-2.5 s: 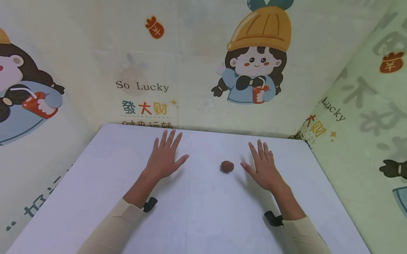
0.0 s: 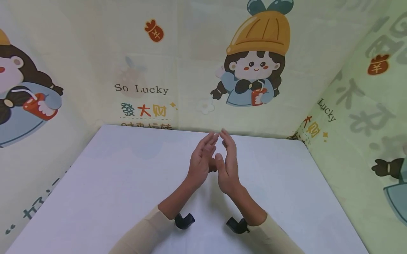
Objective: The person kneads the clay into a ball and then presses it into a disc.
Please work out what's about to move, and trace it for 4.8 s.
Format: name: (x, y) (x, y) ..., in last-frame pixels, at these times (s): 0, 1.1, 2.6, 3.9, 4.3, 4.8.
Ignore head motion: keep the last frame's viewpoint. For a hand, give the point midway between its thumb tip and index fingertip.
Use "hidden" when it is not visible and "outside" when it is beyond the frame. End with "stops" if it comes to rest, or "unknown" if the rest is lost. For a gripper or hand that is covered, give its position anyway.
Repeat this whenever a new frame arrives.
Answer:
brown clay ball: (213, 164) (204, 171) (216, 178) (202, 169) (206, 171) (214, 169)
left hand: (213, 140) (196, 134) (214, 155) (189, 129) (203, 138) (213, 147)
right hand: (217, 143) (209, 152) (224, 147) (209, 154) (211, 155) (224, 143)

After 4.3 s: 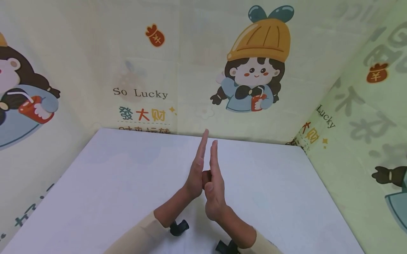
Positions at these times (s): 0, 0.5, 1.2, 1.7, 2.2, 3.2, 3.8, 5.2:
brown clay ball: (207, 179) (214, 178) (219, 177) (215, 177) (208, 174) (209, 172) (220, 170) (208, 172)
left hand: (203, 144) (213, 154) (214, 156) (208, 151) (198, 138) (204, 139) (216, 149) (200, 137)
right hand: (211, 163) (225, 151) (232, 145) (226, 151) (217, 154) (222, 154) (239, 138) (218, 150)

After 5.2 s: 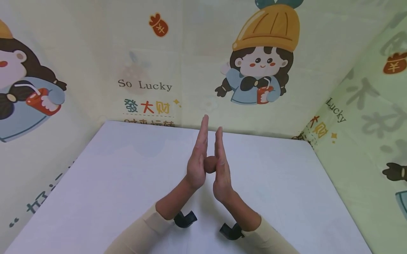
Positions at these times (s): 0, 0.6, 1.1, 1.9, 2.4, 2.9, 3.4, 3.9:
brown clay ball: (211, 164) (207, 164) (212, 164) (221, 165) (220, 164) (214, 163) (208, 163) (213, 165)
left hand: (202, 129) (195, 123) (205, 131) (216, 142) (214, 142) (206, 132) (196, 123) (208, 132)
right hand: (221, 143) (218, 152) (224, 147) (236, 134) (234, 133) (226, 140) (218, 149) (224, 145)

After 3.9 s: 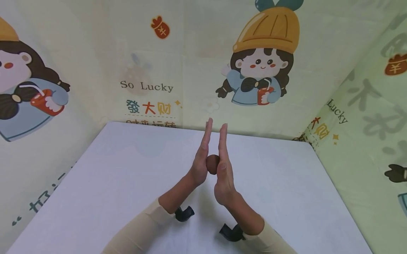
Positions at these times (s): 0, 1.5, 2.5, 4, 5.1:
brown clay ball: (213, 164) (218, 164) (206, 161) (225, 164) (209, 165)
left hand: (208, 132) (212, 139) (196, 122) (222, 143) (198, 128)
right hand: (224, 144) (231, 135) (216, 148) (241, 131) (216, 148)

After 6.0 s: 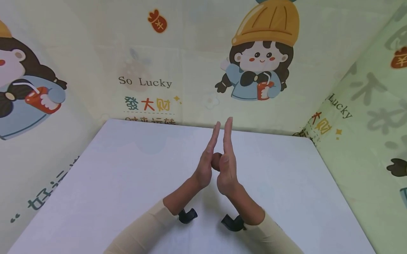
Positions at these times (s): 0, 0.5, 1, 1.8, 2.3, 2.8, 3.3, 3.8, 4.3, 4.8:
brown clay ball: (217, 162) (221, 161) (219, 158) (209, 157) (209, 155) (219, 158) (224, 159) (221, 158) (214, 157) (209, 155)
left hand: (214, 136) (217, 139) (213, 137) (199, 120) (199, 118) (213, 131) (220, 137) (216, 133) (206, 123) (199, 118)
right hand: (227, 138) (235, 130) (231, 130) (218, 140) (219, 142) (230, 134) (238, 127) (234, 131) (224, 137) (220, 142)

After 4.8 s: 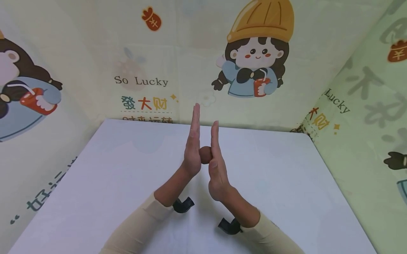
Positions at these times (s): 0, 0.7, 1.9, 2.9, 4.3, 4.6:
brown clay ball: (205, 155) (213, 156) (218, 150) (205, 144) (220, 150) (219, 149)
left hand: (195, 117) (208, 127) (213, 130) (196, 109) (216, 131) (215, 130)
right hand: (215, 141) (223, 135) (230, 121) (215, 131) (233, 120) (231, 119)

